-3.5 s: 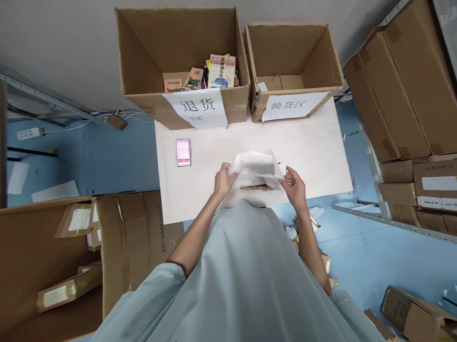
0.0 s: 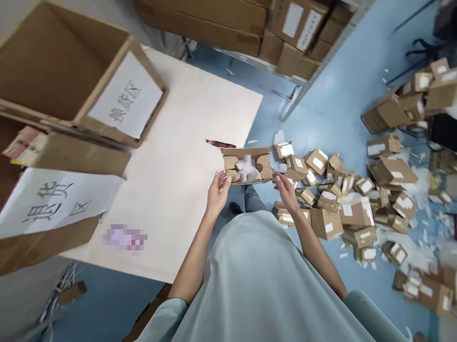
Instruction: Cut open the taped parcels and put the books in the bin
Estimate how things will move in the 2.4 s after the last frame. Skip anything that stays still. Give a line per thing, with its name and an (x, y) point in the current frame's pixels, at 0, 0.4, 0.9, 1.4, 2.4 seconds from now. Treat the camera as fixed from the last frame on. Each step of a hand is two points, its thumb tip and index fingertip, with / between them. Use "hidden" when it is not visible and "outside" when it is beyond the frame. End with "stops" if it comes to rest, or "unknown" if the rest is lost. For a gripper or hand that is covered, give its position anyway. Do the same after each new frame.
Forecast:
white wrapping sheet: (247, 168) (334, 184) hidden hidden hidden
opened small cardboard box: (247, 165) (350, 186) hidden hidden hidden
left hand: (230, 176)/(226, 171) (326, 182)/(318, 174) (354, 164)/(348, 170) (261, 162)/(258, 162) outside
right hand: (277, 176)/(270, 172) (365, 214)/(350, 204) (368, 202)/(360, 200) (280, 148)/(274, 153) outside/(195, 339)

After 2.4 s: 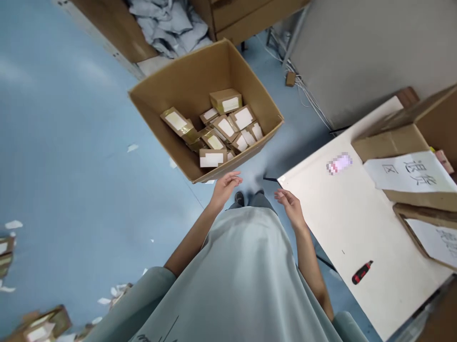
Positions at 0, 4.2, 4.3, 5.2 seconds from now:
taped parcel with overlapping white labels: hidden (328, 214) (328, 211) (327, 194)
left hand: (240, 180)/(240, 174) (323, 230)/(318, 224) unknown
right hand: (279, 192)/(275, 190) (353, 220)/(352, 213) (356, 216)/(355, 209) (243, 144)/(242, 142)

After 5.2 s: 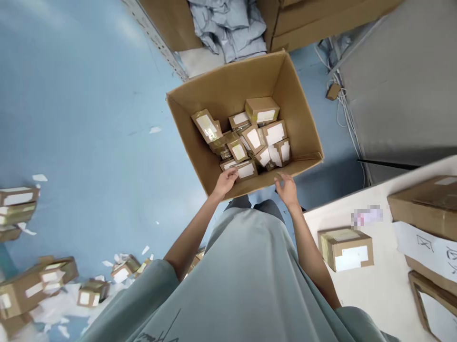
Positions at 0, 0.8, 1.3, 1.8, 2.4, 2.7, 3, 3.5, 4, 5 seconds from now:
narrow parcel with yellow tape: (207, 126) (205, 127) (241, 147) (417, 254) (370, 301) (364, 286) stops
brown parcel with taped seam: (274, 133) (274, 133) (274, 133) (274, 133) (274, 133) (274, 133) (274, 133) (274, 133) (274, 133) (265, 130)
left hand: (239, 173)/(239, 170) (216, 143)/(208, 139) (238, 148)/(232, 136) (378, 254)/(379, 238) (352, 295)/(357, 289) (346, 283)/(350, 278) (335, 248)/(335, 239) (264, 180)/(262, 176) (257, 144)/(256, 141) (258, 136)/(266, 124)
right hand: (275, 179)/(274, 173) (216, 139)/(218, 135) (252, 149)/(252, 145) (398, 302)/(410, 288) (365, 330)/(357, 316) (370, 307)/(367, 299) (361, 269)/(358, 258) (294, 186)/(292, 181) (271, 149)/(270, 151) (273, 149)/(273, 150)

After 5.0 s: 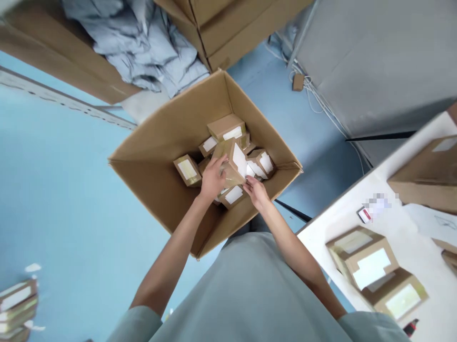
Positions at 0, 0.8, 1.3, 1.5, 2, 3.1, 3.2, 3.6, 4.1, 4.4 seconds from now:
brown parcel with taped seam: (230, 161) outside outside (415, 320) stops
larger parcel with yellow tape: (228, 129) (228, 129) (228, 129) (228, 129) (228, 129) (228, 129) (228, 129) (226, 129) (214, 145) (224, 164)
left hand: (224, 171)/(228, 155) outside outside (389, 335)/outside (356, 288)/(363, 282) (222, 151)/(220, 141) (222, 144)/(220, 134) (220, 143)/(219, 132) (222, 156)/(221, 142) (241, 199)/(244, 180)
right hand: (247, 177)/(247, 177) outside outside/(396, 335) (395, 334)/(384, 319) (425, 310)/(408, 288) (239, 157)/(238, 154) (235, 150)/(235, 148) (226, 143)/(230, 143) (229, 158)/(232, 157) (250, 197)/(252, 183)

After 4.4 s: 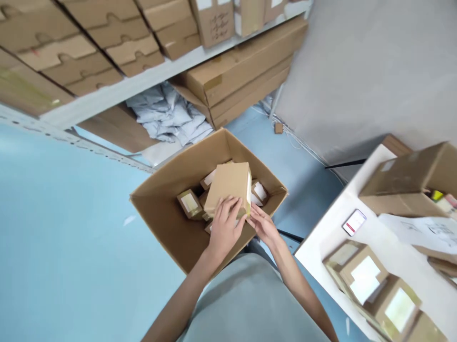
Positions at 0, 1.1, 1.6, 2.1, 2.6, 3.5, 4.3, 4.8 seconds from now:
taped parcel with overlapping white labels: (356, 271) (356, 271) (362, 266) (399, 275) (448, 285) outside (434, 281) (408, 279)
narrow parcel with yellow tape: (396, 307) (396, 307) (375, 287) (439, 309) outside outside stops
larger parcel with yellow tape: (229, 190) outside outside outside outside outside outside outside
left hand: (244, 213)/(246, 197) outside (360, 272)/(349, 258) (397, 284)/(385, 270) (443, 295)/(433, 282) outside (437, 298)/(418, 267) (410, 297)/(393, 264)
right hand: (250, 213)/(250, 203) outside unknown

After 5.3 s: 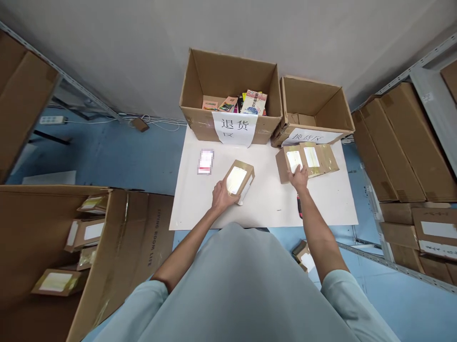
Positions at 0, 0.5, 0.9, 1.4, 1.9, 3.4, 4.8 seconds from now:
taped parcel with overlapping white labels: (238, 181) (239, 199) (239, 198) (244, 200) (243, 201) (247, 205) (248, 203)
left hand: (237, 197)/(227, 177) (226, 212)/(217, 188) (225, 217)/(224, 208) (228, 207)/(223, 206) (225, 206)/(222, 205) (233, 217)/(228, 199) (232, 209)/(229, 204)
right hand: (286, 170)/(298, 166) (257, 213)/(256, 203) (252, 212)/(253, 205) (253, 214)/(256, 206) (255, 217)/(254, 211) unknown

